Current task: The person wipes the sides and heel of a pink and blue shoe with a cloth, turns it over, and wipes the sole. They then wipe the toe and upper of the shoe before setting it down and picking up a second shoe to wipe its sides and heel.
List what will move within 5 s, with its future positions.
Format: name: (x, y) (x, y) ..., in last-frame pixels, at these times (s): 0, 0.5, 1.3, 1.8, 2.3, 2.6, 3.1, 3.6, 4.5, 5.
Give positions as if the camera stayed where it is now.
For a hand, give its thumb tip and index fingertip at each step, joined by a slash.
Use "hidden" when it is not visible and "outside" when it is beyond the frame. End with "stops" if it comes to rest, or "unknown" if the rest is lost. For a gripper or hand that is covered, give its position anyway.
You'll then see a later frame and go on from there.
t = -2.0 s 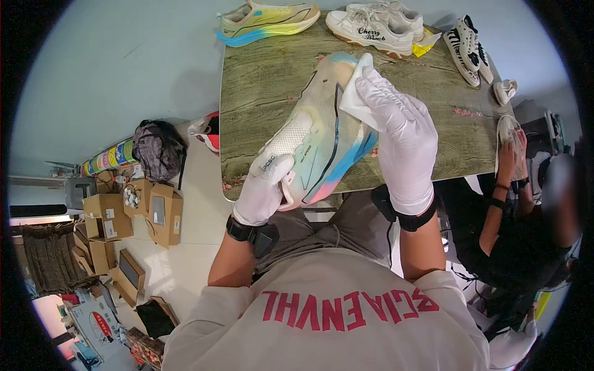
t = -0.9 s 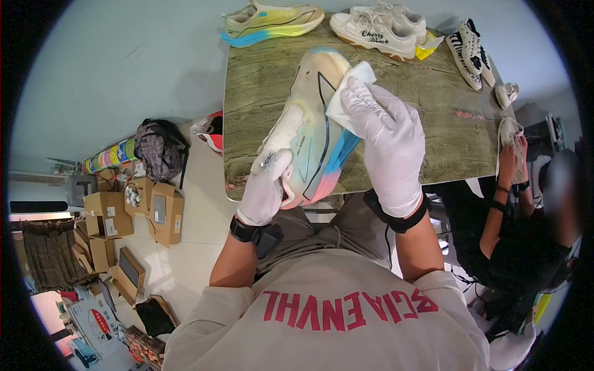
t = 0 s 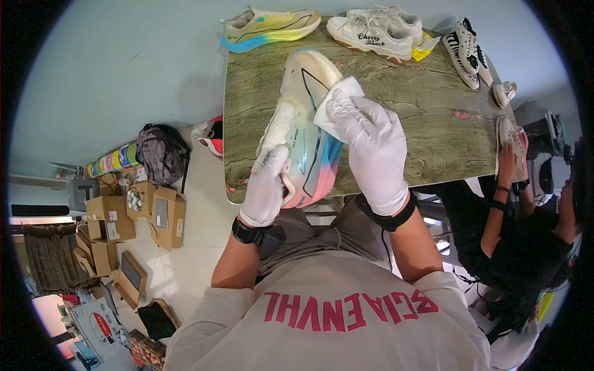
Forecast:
pink and blue running shoe: (307, 131) (296, 127) (285, 132) (285, 132) (312, 134) (319, 137) (320, 137) (318, 133) (304, 129) (288, 132)
white cleaning cloth: (332, 106) (316, 131) (309, 171) (323, 190) (359, 65) (348, 68) (355, 83) (359, 93) (344, 106) (324, 132)
left hand: (280, 148)/(286, 147) (276, 142)/(279, 144) (259, 136)/(265, 118) (258, 140)/(262, 120) (282, 156)/(286, 143) (287, 161)/(292, 148) (290, 152)/(291, 132) (291, 151)/(290, 123) (272, 138)/(280, 127) (261, 142)/(270, 128)
right hand: (348, 130)/(337, 104) (331, 154)/(322, 130) (323, 189)/(307, 169) (339, 206)/(326, 190) (374, 89)/(364, 66) (366, 96)/(351, 75) (374, 115)/(358, 90) (370, 126)/(356, 99) (358, 131)/(342, 112) (331, 155)/(321, 138)

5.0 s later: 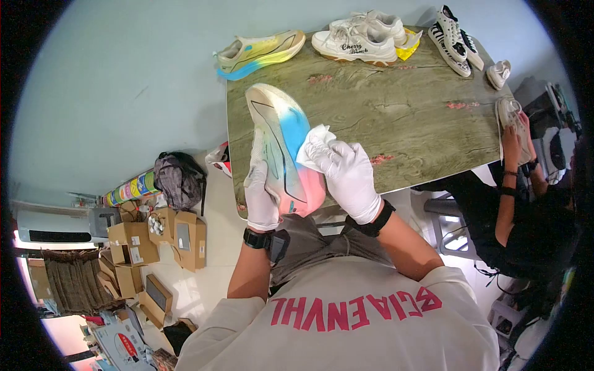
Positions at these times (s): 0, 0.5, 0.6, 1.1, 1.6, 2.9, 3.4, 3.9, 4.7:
pink and blue running shoe: (284, 150) (275, 155) (274, 156) (274, 160) (273, 160) (291, 168) (285, 170) (284, 170) (303, 139)
white cleaning cloth: (315, 147) (310, 171) (310, 177) (323, 200) (324, 143) (311, 122) (306, 167) (315, 102) (327, 136)
left hand: (261, 162)/(268, 149) (252, 165)/(260, 149) (251, 165)/(260, 150) (249, 164)/(263, 151) (291, 192)/(289, 185) (300, 218)/(293, 205) (292, 211)/(284, 197) (283, 213)/(281, 197) (281, 182)/(287, 159)
right hand: (325, 166)/(312, 152) (323, 189)/(311, 172) (321, 196)/(310, 180) (333, 218)/(323, 204) (334, 153)/(323, 143) (325, 134)/(312, 124) (315, 183)/(302, 176) (332, 113)/(317, 101) (346, 140)/(328, 131)

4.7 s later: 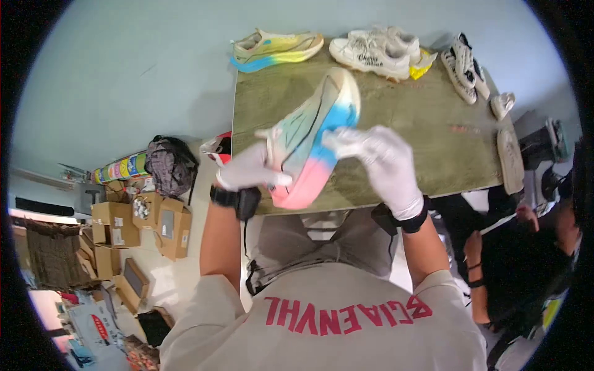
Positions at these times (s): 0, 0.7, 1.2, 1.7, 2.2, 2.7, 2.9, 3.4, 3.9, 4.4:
pink and blue running shoe: (311, 141) (335, 120) (330, 126) (326, 116) (334, 150) (328, 154) (324, 145) (324, 119) (319, 119) (317, 118)
white cleaning cloth: (342, 142) (327, 79) (306, 98) (309, 149) (304, 137) (294, 135) (310, 132) (365, 81) (361, 83) (361, 73)
left hand: (285, 182)/(292, 159) (316, 103)/(315, 112) (320, 102)/(328, 108) (324, 100)/(311, 111) (327, 99)/(327, 110) (326, 98)/(322, 109) (323, 103)/(323, 112) (312, 107)/(297, 112) (303, 107)/(291, 107) (304, 107)/(290, 107)
right hand: (359, 148)/(344, 137) (338, 77)/(331, 79) (316, 96)/(312, 88) (318, 139)/(307, 140) (317, 128)/(307, 126) (307, 128)/(297, 128) (319, 123)/(308, 124) (369, 78)/(363, 73) (364, 81)/(363, 80) (370, 68)/(362, 69)

